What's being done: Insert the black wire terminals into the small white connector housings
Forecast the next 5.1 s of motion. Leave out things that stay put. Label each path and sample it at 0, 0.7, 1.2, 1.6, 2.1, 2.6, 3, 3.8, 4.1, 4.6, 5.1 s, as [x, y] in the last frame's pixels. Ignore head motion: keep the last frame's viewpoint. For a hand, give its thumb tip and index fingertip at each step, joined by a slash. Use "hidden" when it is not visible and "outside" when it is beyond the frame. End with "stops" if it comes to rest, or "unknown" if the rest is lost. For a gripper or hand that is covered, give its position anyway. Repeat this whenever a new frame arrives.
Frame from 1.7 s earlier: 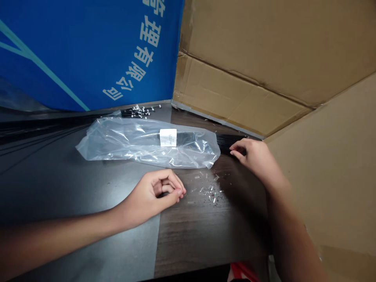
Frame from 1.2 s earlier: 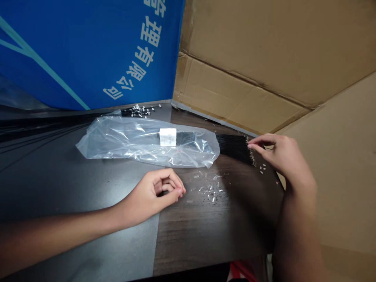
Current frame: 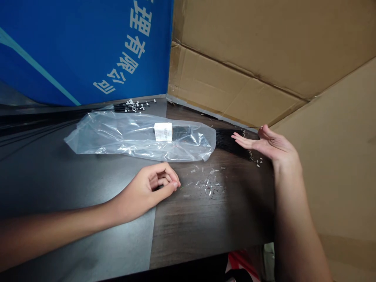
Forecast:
thin black wire with metal terminal: [238, 130] [238, 131] [297, 124] [261, 148] [208, 184] [203, 186] [202, 185] stops
small white connector housing: hidden hidden hidden hidden [168, 173] [171, 176] [173, 178] [173, 180] [173, 179] [171, 175] [169, 175]
left hand: [181, 184]/[175, 187] [169, 131]/[166, 133] [166, 130]/[164, 133] [175, 170]/[174, 172] [174, 180]/[175, 177] [174, 183]/[174, 183] [175, 183]/[179, 177] [176, 183]/[174, 181] [177, 183]/[174, 179] [173, 182]/[174, 174] [172, 183]/[171, 175]
right hand: [253, 123]/[266, 136] [261, 125]/[269, 137] [354, 104]/[338, 111] unknown

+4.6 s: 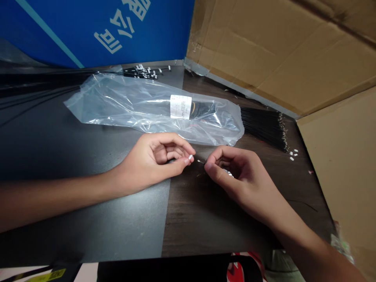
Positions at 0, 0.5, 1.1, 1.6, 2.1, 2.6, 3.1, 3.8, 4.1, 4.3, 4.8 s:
thin black wire with metal terminal: [233, 175] [228, 174] [228, 175] [230, 176] [230, 179] [230, 178] [230, 178] [229, 178] [227, 179] stops
small white connector housing: [190, 157] [187, 157] [190, 158] [193, 161] [193, 163] [194, 166] [194, 165] [194, 165] [195, 169] stops
left hand: [192, 166]/[194, 157] [190, 168]/[190, 158] [192, 170]/[192, 160] [190, 174]/[194, 162] [191, 173]/[195, 163] [193, 174]/[196, 167] [194, 170]/[196, 166] [192, 171]/[197, 166] [192, 173]/[196, 171] stops
right hand: [203, 171]/[208, 177] [200, 174]/[204, 177] [199, 175]/[203, 178] [199, 174]/[204, 178] [200, 176]/[204, 180] [202, 178]/[206, 181] [202, 179]/[205, 182] [198, 176]/[200, 179] [198, 178]/[199, 181] [196, 180]/[199, 183] [192, 181]/[197, 183]

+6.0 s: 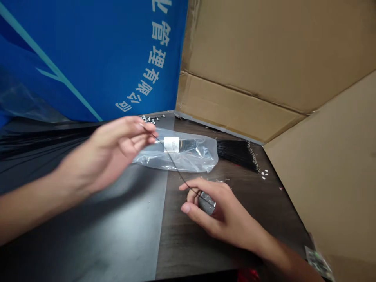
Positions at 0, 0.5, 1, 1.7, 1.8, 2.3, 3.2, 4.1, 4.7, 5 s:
right hand: [183, 211]/[179, 193] [236, 149]/[232, 146] [235, 152]/[233, 151] [238, 148]/[235, 149] [238, 149]/[235, 149] [241, 151]/[239, 150] [246, 150]/[244, 150] [259, 152]/[254, 148] [265, 157]/[259, 154] [274, 164]/[268, 162]

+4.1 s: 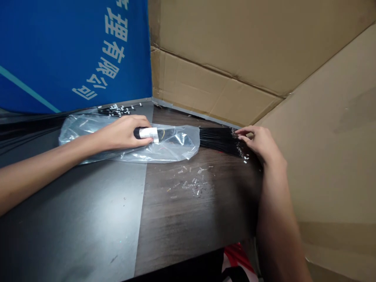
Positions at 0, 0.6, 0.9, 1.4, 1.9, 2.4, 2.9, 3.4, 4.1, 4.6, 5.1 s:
small white connector housing: hidden hidden hidden [244, 155] [158, 185] [154, 186] [159, 189] [161, 193] [163, 193] [137, 133] [141, 136]
thin black wire with metal terminal: hidden hidden hidden hidden hidden hidden hidden [220, 131] [233, 122] [236, 119] [239, 117]
left hand: [154, 139]/[151, 133] [153, 136]/[149, 129] [153, 135]/[147, 127] [150, 133]/[148, 124] [155, 198]/[156, 183] [156, 189]/[157, 185] [160, 194]/[163, 188] [163, 198]/[166, 192] [165, 199]/[168, 194] [141, 141]/[140, 138] [141, 138]/[144, 136]
right hand: [240, 138]/[235, 135] [245, 143]/[240, 141] [254, 148]/[248, 147] [247, 159]/[245, 155] [160, 196]/[172, 182] [193, 153]/[199, 152] [224, 144]/[222, 142] [240, 135]/[242, 132] [267, 112]/[268, 112] [276, 111]/[273, 108] [282, 112]/[279, 108]

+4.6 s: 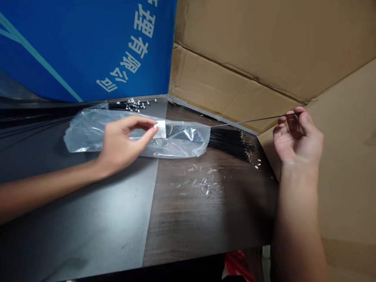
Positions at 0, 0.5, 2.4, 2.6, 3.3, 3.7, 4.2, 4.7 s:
thin black wire with metal terminal: [253, 121] [257, 119] [242, 140] [237, 141] [234, 144] [241, 139] [248, 129] [245, 129]
right hand: [300, 115]/[296, 112] [306, 117]/[303, 112] [266, 140]/[264, 141] [261, 146]/[257, 145] [256, 150]/[250, 150] [262, 144]/[261, 142] [262, 122]/[271, 115] [256, 122]/[254, 120]

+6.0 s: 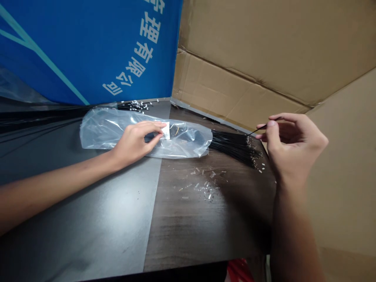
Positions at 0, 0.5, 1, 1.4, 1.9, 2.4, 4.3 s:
thin black wire with metal terminal: [251, 133] [263, 129] [261, 129] [260, 128] [264, 129] [265, 124] hidden
left hand: [162, 135]/[164, 135] [161, 135]/[164, 135] [162, 135]/[164, 135] [162, 135]/[164, 135] [162, 135]/[165, 136] [162, 135]/[164, 135] [169, 164]/[170, 163]
right hand: [270, 125]/[269, 122] [297, 122]/[291, 117] unknown

